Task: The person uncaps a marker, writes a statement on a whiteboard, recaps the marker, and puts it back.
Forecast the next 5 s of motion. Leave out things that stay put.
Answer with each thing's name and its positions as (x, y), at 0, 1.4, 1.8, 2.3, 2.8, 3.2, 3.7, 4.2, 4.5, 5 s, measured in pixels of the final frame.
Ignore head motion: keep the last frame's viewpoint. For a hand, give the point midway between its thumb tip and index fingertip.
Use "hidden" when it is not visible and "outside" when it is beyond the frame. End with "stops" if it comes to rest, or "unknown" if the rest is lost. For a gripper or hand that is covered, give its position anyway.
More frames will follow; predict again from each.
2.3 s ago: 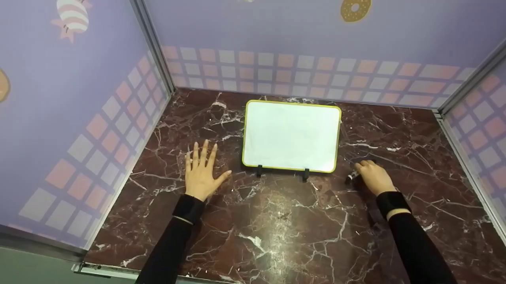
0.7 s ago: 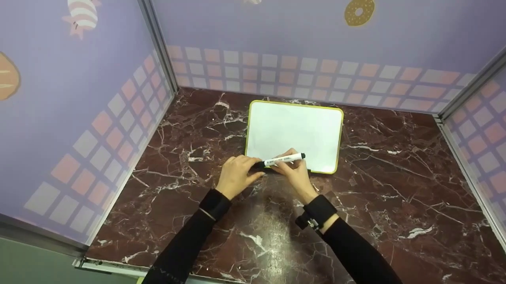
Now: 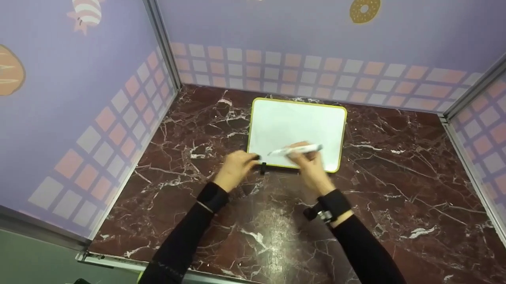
white marker pen: (296, 150) (340, 145) (341, 146) (338, 145) (319, 140) (286, 135) (281, 129) (279, 130) (277, 130) (276, 133)
left hand: (253, 157) (219, 149) (221, 154) (234, 135) (247, 134) stops
right hand: (291, 147) (333, 141) (333, 142) (329, 140) (308, 134) (277, 130) (272, 124) (270, 124) (269, 124) (267, 128)

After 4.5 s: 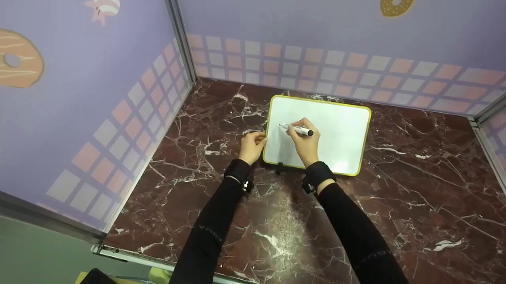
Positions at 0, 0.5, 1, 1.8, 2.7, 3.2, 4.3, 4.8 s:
white marker pen: (296, 129) (294, 132) (297, 134) (301, 131) (303, 136) (306, 136) (311, 133) (310, 132)
right hand: (287, 123) (285, 127) (287, 130) (292, 126) (293, 132) (297, 131) (302, 127) (301, 127)

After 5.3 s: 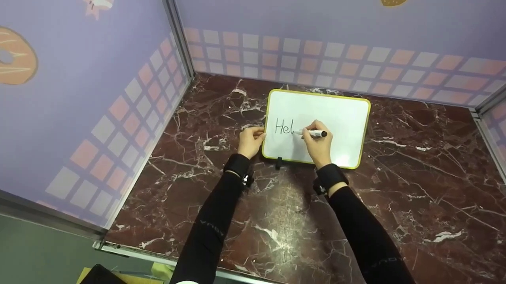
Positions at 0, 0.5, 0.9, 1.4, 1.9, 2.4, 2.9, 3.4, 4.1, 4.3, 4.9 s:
white marker pen: (311, 133) (313, 125) (314, 133) (318, 132) (322, 133) (319, 130) (333, 132) (329, 132) (334, 133) (335, 137) (342, 134)
right hand: (303, 127) (304, 119) (305, 128) (310, 127) (314, 127) (311, 126) (325, 127) (321, 127) (325, 128) (327, 131) (334, 128)

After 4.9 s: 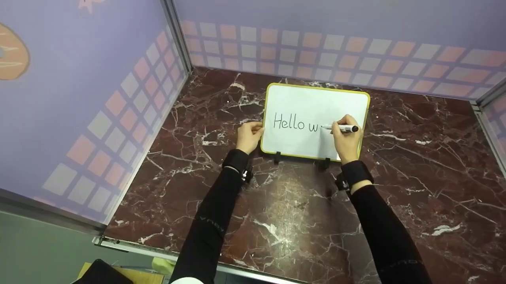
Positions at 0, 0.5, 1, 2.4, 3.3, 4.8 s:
white marker pen: (341, 128) (339, 130) (344, 127) (350, 125) (355, 130) (356, 124)
right hand: (333, 122) (332, 125) (338, 122) (344, 119) (348, 124) (348, 118)

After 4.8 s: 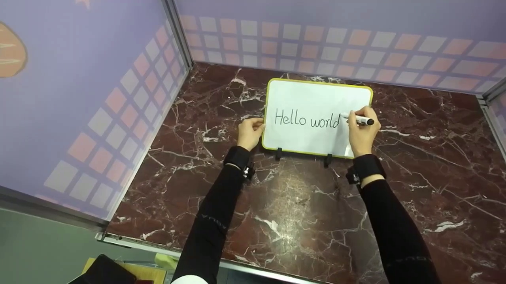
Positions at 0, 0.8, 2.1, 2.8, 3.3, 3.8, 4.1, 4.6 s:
white marker pen: (358, 119) (359, 127) (362, 128) (363, 128) (362, 128) (396, 123) (413, 128) (410, 136)
left hand: (263, 120) (262, 119) (263, 119) (263, 119) (262, 119) (241, 126) (233, 138) (244, 127)
right hand: (351, 113) (353, 121) (357, 123) (358, 123) (357, 123) (388, 116) (406, 118) (404, 127)

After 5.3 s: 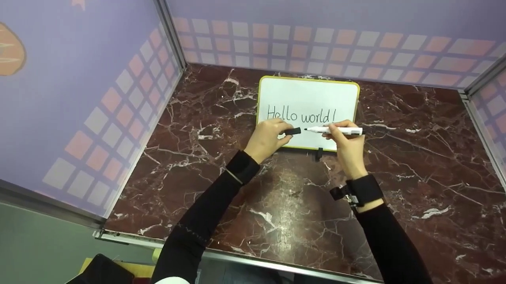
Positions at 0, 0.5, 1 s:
white marker pen: (334, 130) (321, 155) hidden
black marker cap: (293, 131) (291, 155) hidden
left hand: (289, 130) (290, 154) unknown
right hand: (327, 123) (307, 150) unknown

